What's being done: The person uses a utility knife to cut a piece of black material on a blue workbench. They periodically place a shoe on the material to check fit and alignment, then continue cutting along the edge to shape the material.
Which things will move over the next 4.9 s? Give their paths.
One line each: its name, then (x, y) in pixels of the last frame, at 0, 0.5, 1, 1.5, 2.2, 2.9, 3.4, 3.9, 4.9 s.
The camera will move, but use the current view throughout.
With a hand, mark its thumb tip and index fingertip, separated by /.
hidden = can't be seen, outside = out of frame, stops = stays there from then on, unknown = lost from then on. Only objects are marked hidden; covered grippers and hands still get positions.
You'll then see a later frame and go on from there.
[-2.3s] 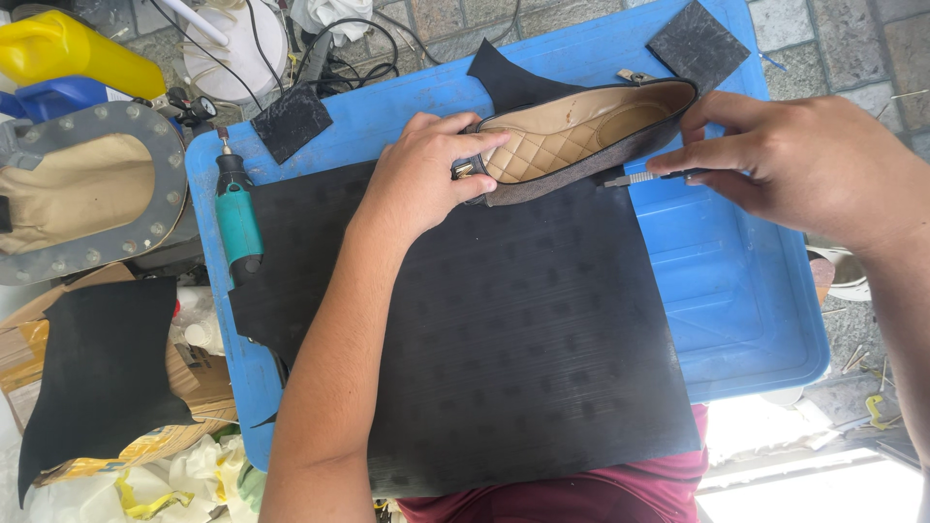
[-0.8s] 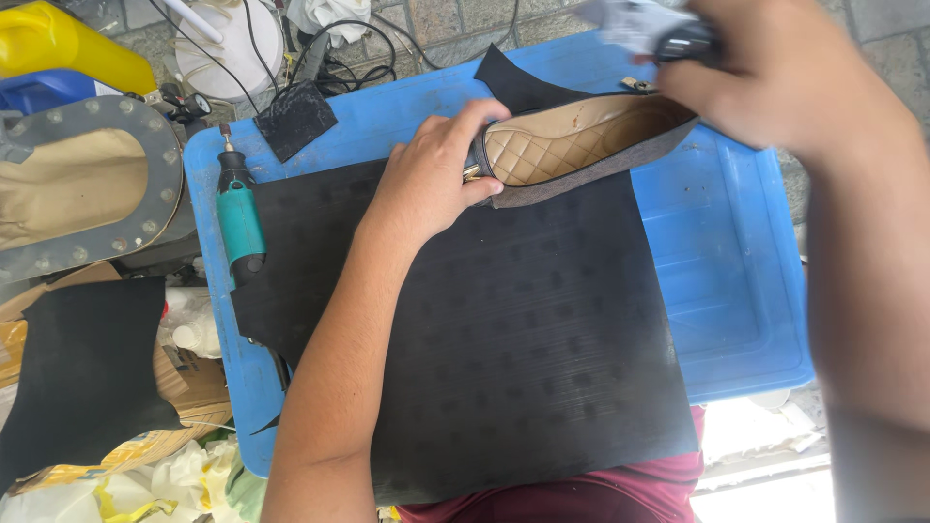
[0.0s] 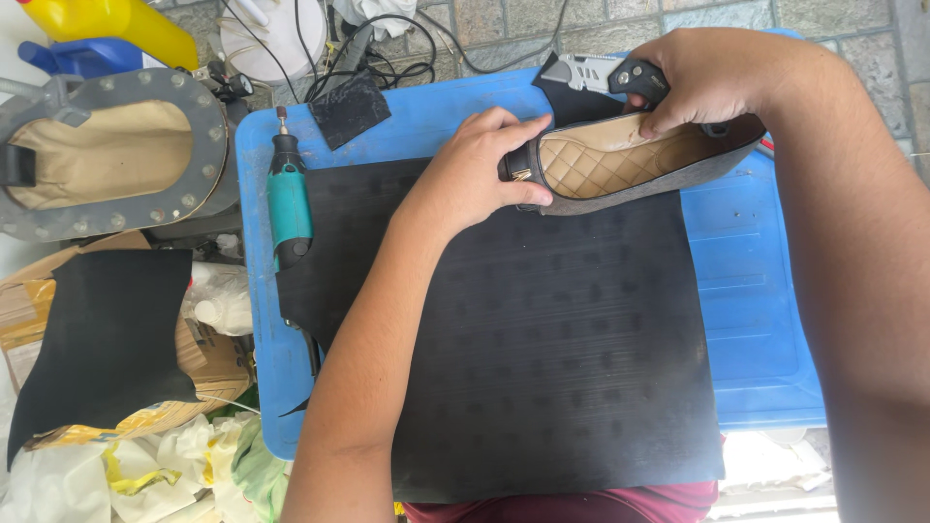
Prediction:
brown flat shoe with quilted insole: (625, 160) (623, 162) (623, 165) (623, 165) (790, 125) (788, 133) (780, 126) (722, 143) (718, 133)
folding utility knife: (613, 77) (616, 83) (614, 82) (612, 84) (913, 60) (886, 66) (877, 66) (784, 85) (775, 260)
left hand: (546, 206)/(543, 122) (534, 217)/(539, 133) (533, 217)/(539, 132) (536, 216)/(539, 130) (573, 224)/(577, 141) (570, 280)/(594, 182) (601, 245)/(599, 153) (521, 158)/(522, 139) (518, 317)/(512, 203)
right hand: (647, 140)/(635, 108) (647, 141)/(640, 116) (647, 142)/(642, 114) (643, 142)/(642, 114) (830, 117)/(867, 102) (808, 136)/(857, 113) (813, 121)/(845, 85) (774, 148)/(801, 111) (713, 296)/(736, 270)

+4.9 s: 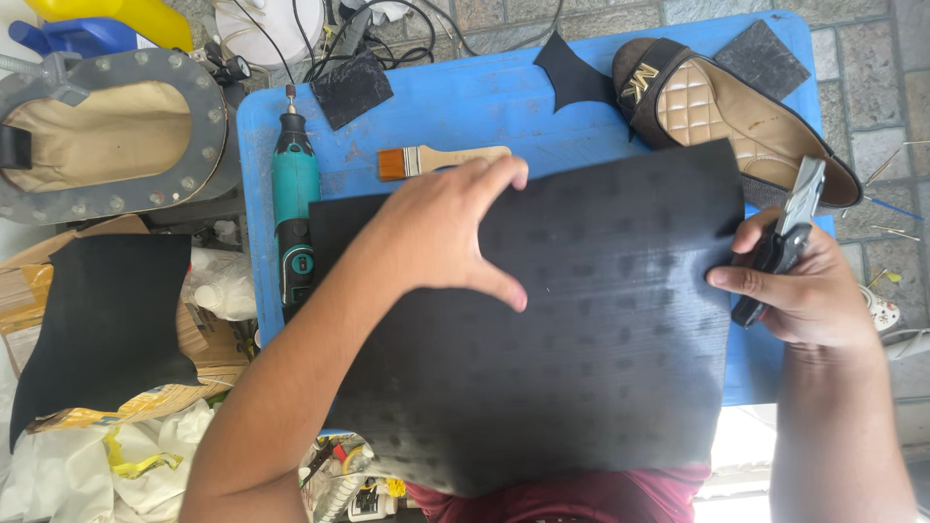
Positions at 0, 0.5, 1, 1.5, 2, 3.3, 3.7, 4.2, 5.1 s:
folding utility knife: (782, 240) (756, 245) (713, 161) (562, 167) (469, 187) (514, 253) (614, 200) (575, 125) (600, 161)
large black rubber sheet: (523, 320) (516, 334) (527, 298) (516, 294) (526, 300) (522, 299) (507, 292) (509, 316) (524, 341)
left hand: (521, 298)/(516, 181) (520, 337)/(502, 215) (505, 259)/(473, 143) (465, 207)/(429, 167) (455, 203)/(421, 173) (455, 202)/(419, 176) (455, 185)/(434, 156) (508, 192)/(487, 159) (526, 335)/(526, 216)
right hand: (718, 277)/(742, 251) (700, 281)/(708, 219) (672, 203)/(701, 154) (541, 211)/(572, 184) (473, 216)/(495, 203) (518, 280)/(543, 278) (601, 221)/(595, 205) (538, 183)/(564, 161) (584, 216)/(577, 186)

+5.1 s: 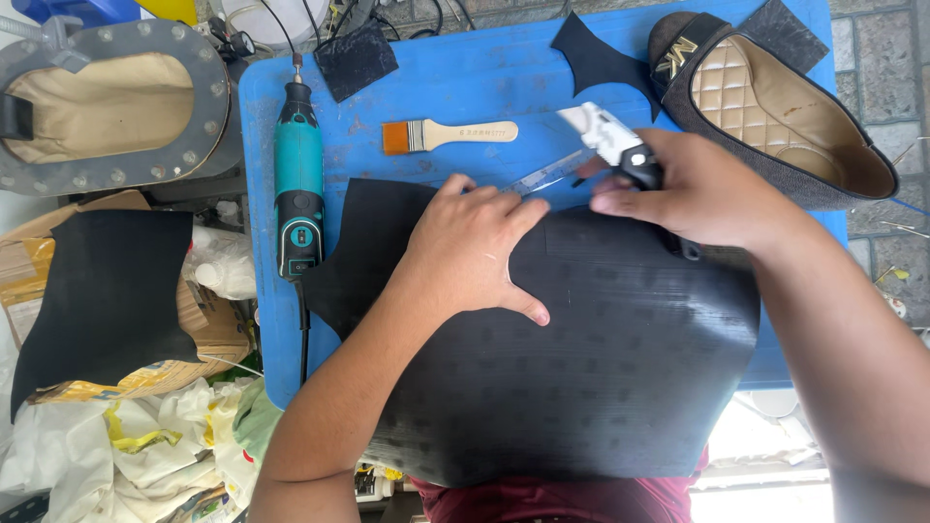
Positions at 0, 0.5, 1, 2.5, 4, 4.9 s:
folding utility knife: (625, 153) (638, 255) (598, 264) (606, 270) (662, 269) (728, 245)
large black rubber sheet: (538, 334) (528, 344) (518, 348) (517, 349) (533, 347) (526, 337)
left hand: (541, 328)/(545, 207) (552, 318)/(544, 242) (561, 309)/(525, 265) (561, 307)/(523, 266) (555, 307)/(525, 259) (593, 302)/(573, 223)
right hand: (606, 208)/(599, 178) (631, 290)/(638, 248) (611, 294)/(616, 261) (628, 304)/(632, 275) (673, 303)/(667, 265) (678, 302)/(688, 218)

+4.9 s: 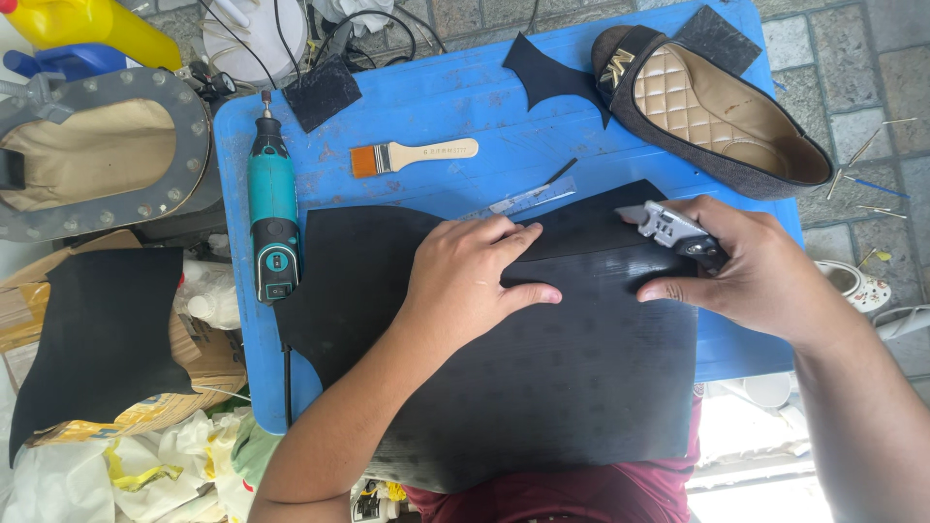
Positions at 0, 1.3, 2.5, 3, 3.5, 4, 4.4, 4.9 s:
folding utility knife: (683, 237) (608, 257) (732, 234) (664, 253) (642, 260) (642, 262) (664, 258) (686, 252)
left hand: (562, 302)/(538, 227) (555, 299)/(549, 244) (561, 303)/(560, 238) (616, 296)/(595, 236) stops
right hand: (642, 296)/(644, 214) (623, 272)/(614, 242) (667, 275)/(684, 215) (681, 268)/(683, 244) (662, 274)/(664, 249) (678, 272)/(673, 249) (705, 264)/(692, 245) (722, 262)/(710, 237)

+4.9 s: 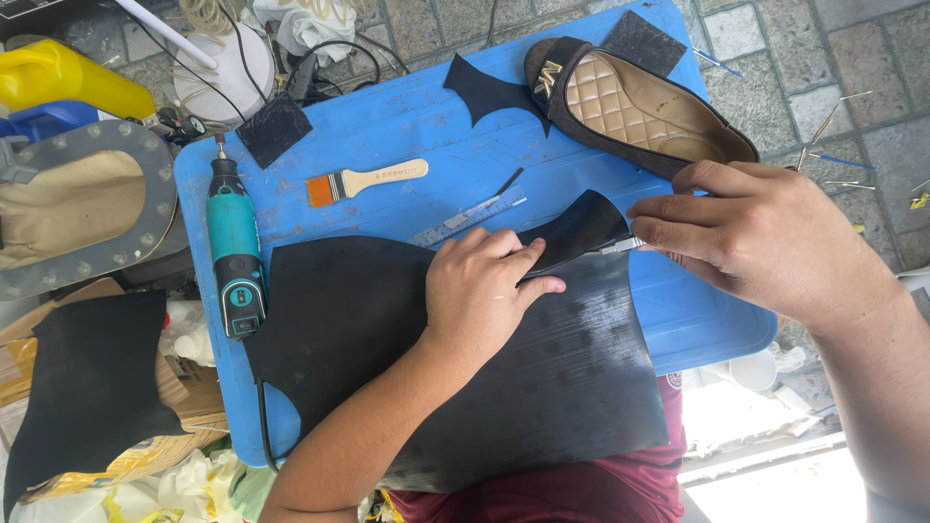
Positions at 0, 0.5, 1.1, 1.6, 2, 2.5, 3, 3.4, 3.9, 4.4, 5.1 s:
folding utility knife: (625, 244) (642, 236) (661, 228) (685, 211) (704, 242) (696, 247) (693, 246) (697, 270) (688, 269) (689, 262) (693, 228)
large black rubber sheet: (474, 356) (475, 354) (475, 355) (477, 355) (479, 356) (482, 354) (481, 360) (484, 359) (486, 357) (495, 352) (483, 336)
left hand: (564, 291)/(541, 243) (564, 291)/(539, 244) (563, 292)/(541, 245) (563, 290)/(541, 247) (564, 288)/(572, 217) (621, 274)/(606, 243) (626, 280)/(607, 261) (626, 276)/(614, 233) (617, 260)/(631, 232) (631, 254)/(624, 226) (579, 291)/(551, 211)
right hand: (660, 249)/(643, 227) (676, 242)/(654, 220) (692, 235)/(672, 213) (717, 214)/(715, 198) (667, 267)/(674, 230) (674, 262)/(670, 243) (678, 257)/(668, 242) (649, 265)/(690, 262) (636, 259)/(683, 262) (641, 251)/(688, 248) (650, 255)/(679, 223)

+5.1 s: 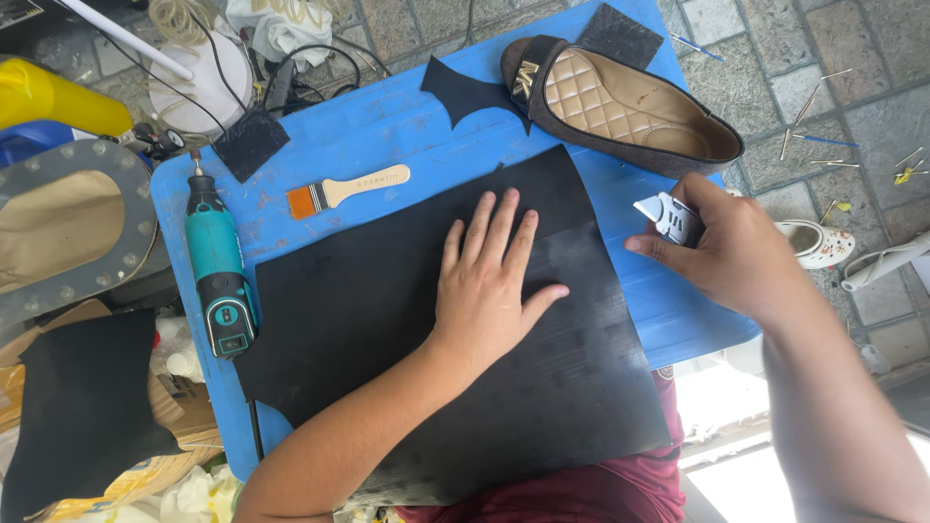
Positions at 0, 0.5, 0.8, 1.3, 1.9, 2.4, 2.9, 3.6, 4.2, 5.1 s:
folding utility knife: (679, 222) (587, 231) (562, 234) (539, 241) (571, 232) (537, 256) (566, 251) (597, 241) (613, 237) (625, 236)
large black rubber sheet: (472, 341) (463, 336) (463, 336) (453, 340) (455, 348) (452, 351) (456, 347) stops
left hand: (567, 292)/(535, 213) (559, 313)/(509, 184) (553, 311)/(507, 179) (525, 327)/(492, 185) (505, 331)/(492, 209) (509, 331)/(496, 214) (508, 329)/(498, 215) (508, 329)/(497, 217) stops
right hand: (636, 252)/(664, 218) (595, 242)/(588, 229) (571, 243)/(561, 228) (557, 249)/(548, 232) (572, 248)/(568, 228) (553, 267)/(542, 249) (586, 260)/(573, 243) (618, 247)/(608, 233) (626, 244)/(620, 229) (637, 244)/(628, 229)

